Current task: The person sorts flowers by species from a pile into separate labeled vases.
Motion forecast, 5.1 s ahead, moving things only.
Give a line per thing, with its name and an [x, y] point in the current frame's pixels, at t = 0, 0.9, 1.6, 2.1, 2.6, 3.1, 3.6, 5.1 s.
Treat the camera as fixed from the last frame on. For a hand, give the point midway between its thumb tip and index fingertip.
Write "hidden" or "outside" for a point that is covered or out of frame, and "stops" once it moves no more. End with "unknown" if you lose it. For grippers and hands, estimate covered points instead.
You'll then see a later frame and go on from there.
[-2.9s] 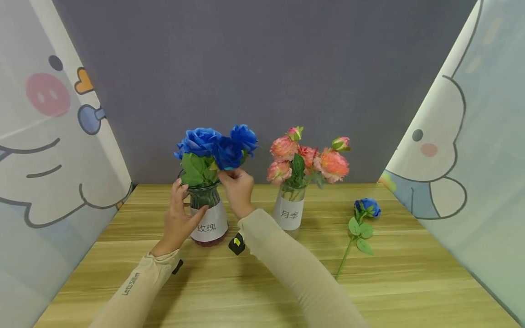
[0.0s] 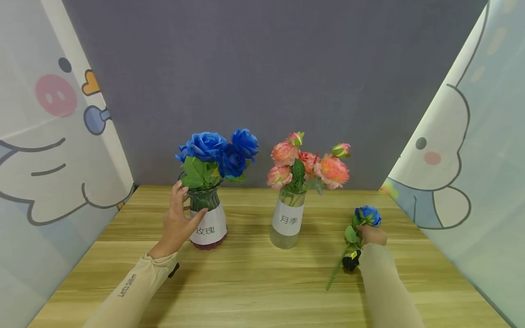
blue rose: [358, 231] hidden [375, 205] [396, 200] [405, 198] [401, 198] [395, 197] [322, 170]

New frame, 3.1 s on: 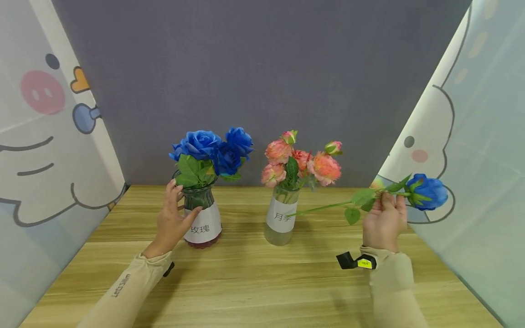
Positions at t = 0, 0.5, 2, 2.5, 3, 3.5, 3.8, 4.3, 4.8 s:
blue rose: [390, 193] [385, 193] [317, 166] [315, 139] [315, 137] [283, 141] [276, 135] [260, 134] [234, 135]
right hand: [401, 195] [391, 193] [316, 167] [315, 139] [310, 137] [273, 145] [261, 140] [236, 140] [219, 142]

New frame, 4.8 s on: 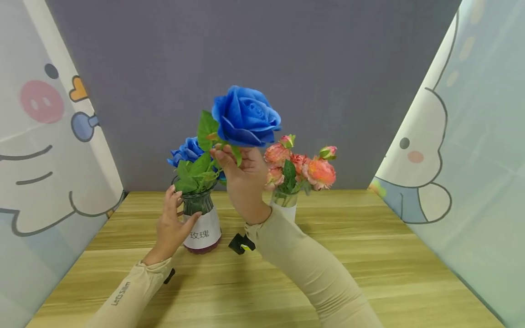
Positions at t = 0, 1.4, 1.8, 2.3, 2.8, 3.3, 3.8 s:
blue rose: [232, 138] [217, 135] [208, 124] [199, 150] [202, 163] [211, 162] [203, 166]
right hand: [217, 146] [209, 144] [204, 129] [198, 158] [200, 176] [201, 171] [204, 183]

